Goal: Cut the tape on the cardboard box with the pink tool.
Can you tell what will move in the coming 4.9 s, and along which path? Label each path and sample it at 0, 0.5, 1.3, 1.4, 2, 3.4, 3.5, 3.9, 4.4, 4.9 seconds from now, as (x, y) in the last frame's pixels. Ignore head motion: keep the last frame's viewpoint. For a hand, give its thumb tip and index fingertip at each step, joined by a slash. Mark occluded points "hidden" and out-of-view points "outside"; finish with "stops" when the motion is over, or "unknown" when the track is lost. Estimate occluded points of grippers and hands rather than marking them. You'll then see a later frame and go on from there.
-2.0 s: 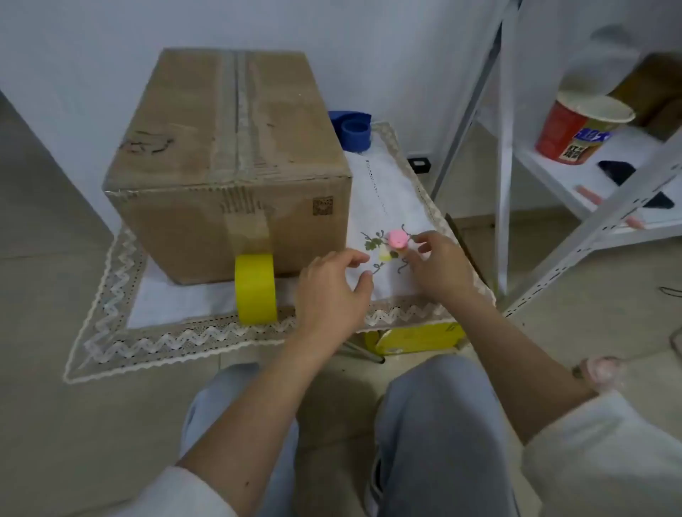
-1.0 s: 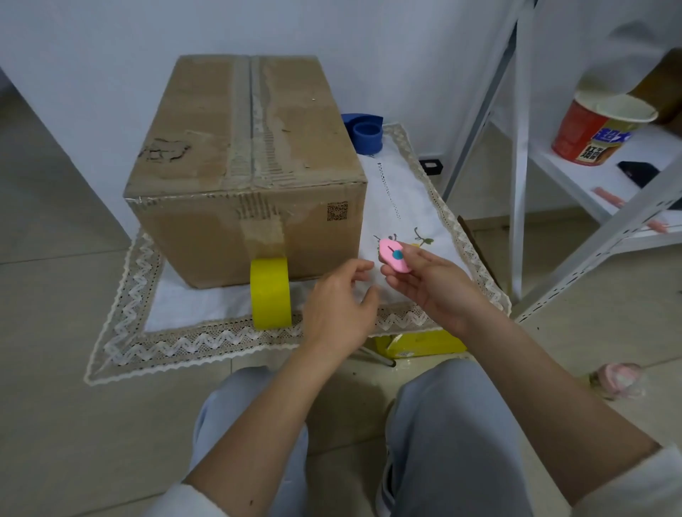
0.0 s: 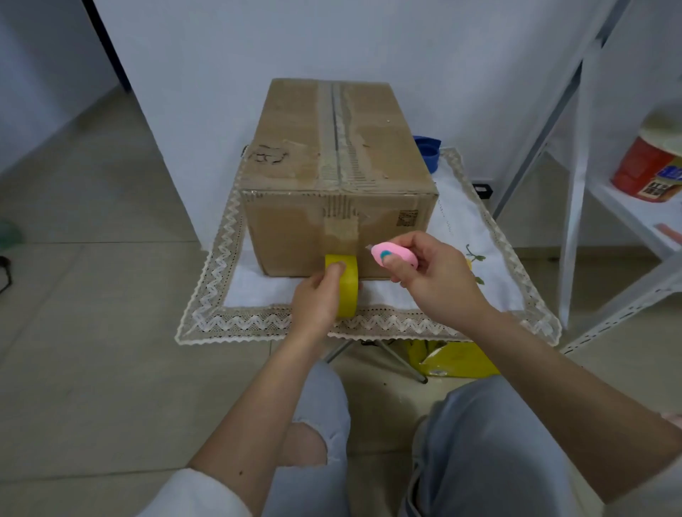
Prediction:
yellow tape roll: (342, 286) (351, 290) (354, 291) (355, 291) (355, 291) (354, 291) (350, 290) (346, 291) stops
pink mini box cutter: (394, 256) (366, 252) (341, 257) (340, 256) (333, 255) (342, 254) (353, 254) (353, 256) stops
left hand: (339, 262)/(348, 279) (344, 263)/(363, 277) (335, 256)/(363, 282) (333, 258)/(360, 283) (331, 262)/(359, 285) (328, 264)/(357, 278) (328, 266)/(359, 273) (322, 266)/(353, 276) (331, 262)/(353, 273) (340, 266)/(352, 273)
right hand: (386, 256)/(386, 253) (360, 255)/(353, 246) (340, 258)/(338, 252) (338, 257)/(336, 250) (355, 263)/(342, 256) (359, 264)/(351, 257) (372, 264)/(360, 255) stops

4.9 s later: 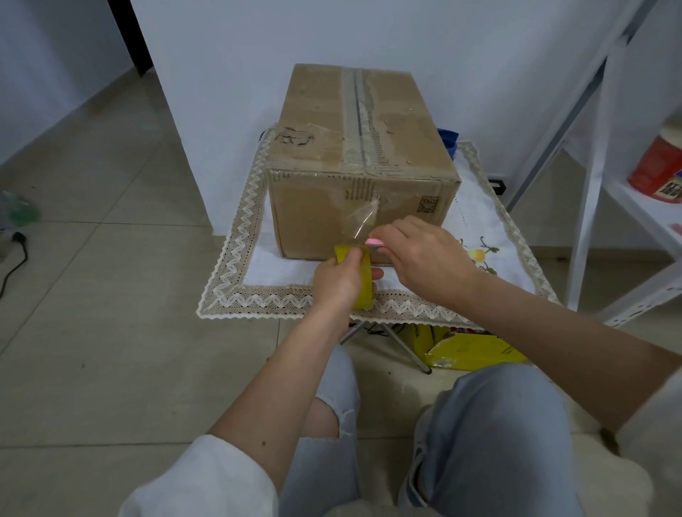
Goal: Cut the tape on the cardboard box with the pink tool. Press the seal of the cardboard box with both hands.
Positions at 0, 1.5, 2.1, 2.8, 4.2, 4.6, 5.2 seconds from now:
yellow tape roll: (358, 277) (471, 256) (459, 247) (464, 250) stops
pink mini box cutter: (375, 243) (516, 261) (501, 265) stops
left hand: (360, 248)/(372, 255) (495, 273)/(481, 276) (469, 269)/(470, 252) (477, 271)/(480, 247) (361, 187)/(358, 164) (361, 195)/(357, 164) (362, 205)/(356, 165)
right hand: (392, 252)/(380, 241) (513, 260)/(514, 256) (500, 266)/(510, 263) (512, 255)/(520, 251) (370, 191)/(381, 169) (367, 200)/(382, 170) (363, 207)/(384, 168)

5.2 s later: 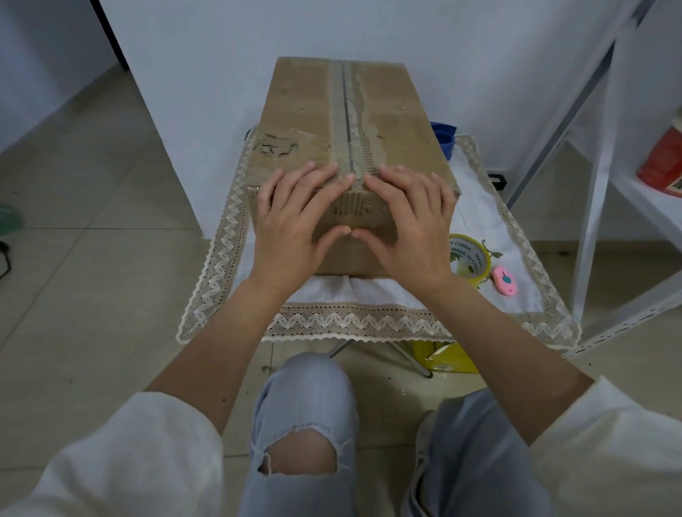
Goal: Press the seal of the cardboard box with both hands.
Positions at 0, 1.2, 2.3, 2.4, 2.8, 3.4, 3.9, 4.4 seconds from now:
left hand: (351, 216)/(343, 172) (348, 248)/(340, 174) (341, 243)/(340, 177) (349, 235)/(342, 177) (339, 205)/(346, 177) (344, 201)/(346, 180) (352, 237)/(345, 182) (347, 238)/(354, 163)
right hand: (353, 219)/(374, 176) (352, 228)/(376, 173) (362, 244)/(376, 177) (354, 229)/(374, 177) (365, 212)/(372, 180) (349, 205)/(368, 187) (364, 238)/(374, 182) (388, 247)/(390, 181)

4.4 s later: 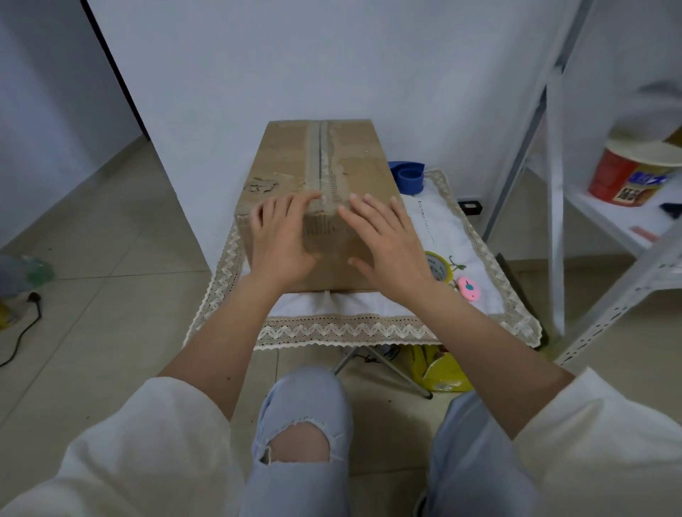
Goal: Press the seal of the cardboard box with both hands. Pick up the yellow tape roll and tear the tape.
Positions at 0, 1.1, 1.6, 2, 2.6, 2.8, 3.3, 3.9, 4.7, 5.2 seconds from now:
yellow tape roll: (435, 270) (428, 260) (454, 236) stops
left hand: (318, 255)/(317, 196) (452, 272)/(456, 243) (468, 251)/(451, 220) (464, 251)/(444, 223) (461, 258)/(451, 224) (461, 255)/(452, 221) (458, 256)/(447, 220) (460, 262)/(451, 221) (457, 263)/(451, 225) (460, 253)/(448, 217)
right hand: (353, 261)/(346, 208) (470, 239)/(467, 240) (474, 224)/(458, 236) (463, 238)/(454, 233) (466, 248)/(448, 231) (462, 259)/(447, 226) (450, 237)/(445, 228) (456, 248)/(454, 240) (456, 251)/(456, 241) (458, 241)/(462, 230)

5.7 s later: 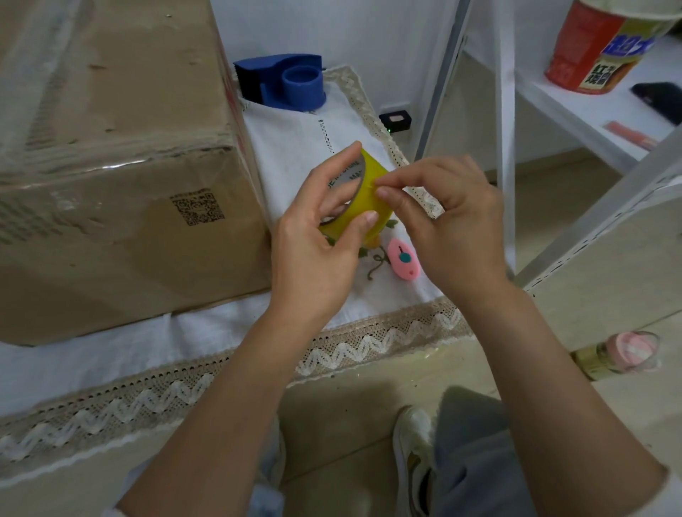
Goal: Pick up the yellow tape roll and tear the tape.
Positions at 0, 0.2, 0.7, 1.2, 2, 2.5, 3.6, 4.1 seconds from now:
yellow tape roll: (357, 198) (356, 198) (350, 213) (364, 200) (365, 201) (354, 192) (349, 191) (357, 197)
left hand: (374, 215)/(353, 151) (377, 215)/(354, 151) (352, 180)/(360, 205) (372, 187)/(376, 199) (369, 186)/(369, 202) (368, 186)/(373, 195) (374, 186)/(375, 192) (373, 189)/(376, 198)
right hand: (384, 182)/(385, 180) (390, 176)/(391, 183) (432, 169)/(418, 172) (392, 178)/(391, 159) (411, 171)/(398, 170) (388, 180)/(392, 168) (397, 176)/(391, 183) (380, 176)/(386, 159)

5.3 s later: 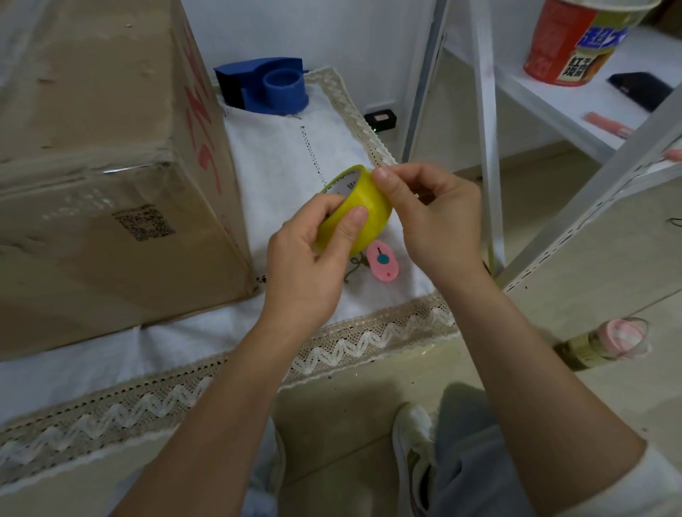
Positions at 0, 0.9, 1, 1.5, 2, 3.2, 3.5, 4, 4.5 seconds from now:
yellow tape roll: (351, 211) (349, 217) (348, 225) (338, 206) (332, 203) (322, 193) (321, 188) (324, 195) (313, 172)
left hand: (359, 202)/(361, 217) (352, 196)/(347, 200) (353, 200)/(338, 179) (342, 188)/(354, 190) (340, 192)/(351, 193) (338, 193)/(348, 193) (322, 184)/(333, 184) (325, 189)/(337, 188) (309, 173)/(319, 173)
right hand: (379, 170)/(378, 172) (380, 180)/(382, 156) (369, 196)/(369, 170) (374, 184)/(370, 180) (367, 189)/(365, 193) (376, 186)/(378, 189) (368, 185)/(368, 172) (366, 189)/(361, 187) (346, 214)/(344, 215)

